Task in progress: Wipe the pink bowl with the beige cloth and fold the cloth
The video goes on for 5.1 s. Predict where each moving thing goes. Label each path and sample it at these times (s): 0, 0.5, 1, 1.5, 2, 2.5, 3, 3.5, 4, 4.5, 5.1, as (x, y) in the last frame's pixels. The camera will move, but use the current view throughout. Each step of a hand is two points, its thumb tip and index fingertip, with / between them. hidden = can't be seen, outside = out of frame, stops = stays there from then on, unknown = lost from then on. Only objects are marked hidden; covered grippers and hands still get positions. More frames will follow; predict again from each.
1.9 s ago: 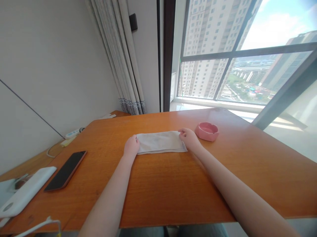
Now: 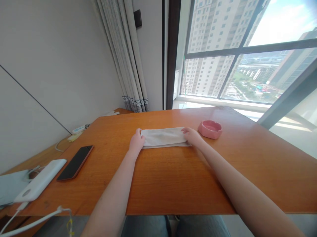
beige cloth: (164, 138) (164, 138) (164, 138) (163, 140) (162, 140) (155, 138) (158, 136) (161, 138) (176, 146) (225, 150) (238, 154)
left hand: (142, 136)/(142, 131) (142, 138)/(143, 133) (158, 139)/(159, 134) (152, 137)/(148, 132) (143, 139)/(141, 141) (134, 133)/(132, 127) (168, 142)/(171, 138) (169, 141)/(170, 140) (158, 136)/(158, 135) (159, 140)/(159, 137) (160, 140)/(156, 142)
right hand: (186, 137)/(181, 131) (187, 141)/(181, 139) (173, 136)/(172, 131) (172, 136)/(176, 130) (177, 139)/(183, 132) (169, 143)/(171, 135) (166, 148)/(165, 141) (170, 137)/(170, 129) (179, 149)/(180, 148) (232, 149)/(228, 149) (160, 141)/(157, 133)

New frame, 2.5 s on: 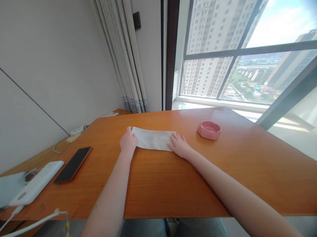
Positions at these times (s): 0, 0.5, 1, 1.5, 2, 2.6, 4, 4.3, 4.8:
beige cloth: (154, 140) (157, 137) (160, 139) (175, 147) (224, 152) (237, 155) stops
pink bowl: (209, 130) (209, 130) (209, 130) (209, 130) (209, 130) (209, 130) (209, 130) (208, 128) (179, 131)
left hand: (133, 134)/(131, 128) (167, 143)/(170, 139) (168, 142)/(169, 141) (157, 137)/(157, 136) (158, 142)/(159, 138) (159, 141)/(155, 144) (163, 145)/(159, 147) (164, 146)/(159, 148) (162, 144)/(161, 130)
right hand: (168, 145)/(170, 136) (165, 149)/(164, 142) (169, 138)/(169, 130) (178, 150)/(179, 149) (232, 151)/(227, 150) (160, 143)/(156, 134) (164, 145)/(161, 145) (200, 129)/(206, 126) (173, 138)/(175, 137)

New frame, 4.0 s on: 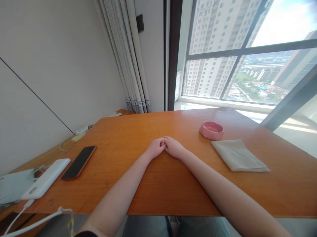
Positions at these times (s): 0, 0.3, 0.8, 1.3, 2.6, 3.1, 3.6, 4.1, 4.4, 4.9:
beige cloth: (238, 156) (238, 156) (238, 156) (238, 156) (241, 153) (167, 164) (112, 161) (112, 159) (110, 161) (110, 161)
pink bowl: (212, 130) (211, 128) (181, 131) (157, 133) (116, 137) stops
left hand: (165, 145)/(161, 146) (166, 145)/(161, 147) (164, 144)/(163, 130) (160, 144)/(156, 139) (125, 136)/(119, 132) (159, 150)/(158, 149) (104, 158)/(99, 153) (106, 154)/(102, 150) (160, 148)/(159, 148) (165, 143)/(165, 143)
right hand: (166, 145)/(163, 144) (202, 129)/(208, 127) (175, 137)/(178, 137) (164, 140)/(163, 136) (214, 152)/(219, 146) (164, 143)/(165, 145) (173, 144)/(171, 142) (173, 145)/(170, 144) (168, 141)/(166, 141) (165, 141)/(163, 140)

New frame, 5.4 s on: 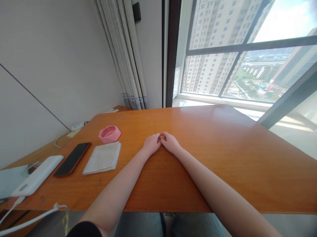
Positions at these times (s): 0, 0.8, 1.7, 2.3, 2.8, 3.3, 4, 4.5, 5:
beige cloth: (104, 158) (104, 158) (104, 158) (104, 158) (104, 158) (107, 155) (170, 123) (163, 133) (167, 131)
pink bowl: (109, 134) hidden (149, 129) (160, 130) (160, 133) (160, 133) (162, 136) (159, 131) (162, 127)
right hand: (162, 139)/(159, 137) (163, 138)/(160, 135) (166, 129)/(167, 125) (167, 131)/(164, 126) (168, 133)/(165, 128) (168, 133)/(165, 129) (173, 122)/(169, 121) (161, 142)/(159, 135) (160, 136)/(160, 134)

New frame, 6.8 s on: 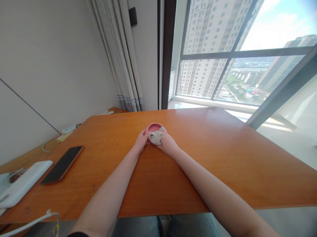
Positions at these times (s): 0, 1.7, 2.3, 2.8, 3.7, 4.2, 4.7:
left hand: (153, 132)/(152, 131) (149, 131)/(145, 125) (148, 130)/(146, 124) (151, 130)/(147, 124) (144, 129)/(145, 129) (146, 130)/(144, 125) (151, 130)/(147, 126)

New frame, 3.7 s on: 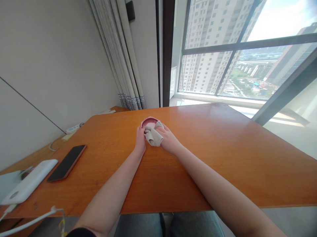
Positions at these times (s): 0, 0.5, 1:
left hand: (144, 127)/(145, 127) (146, 128)/(144, 124) (151, 128)/(147, 124)

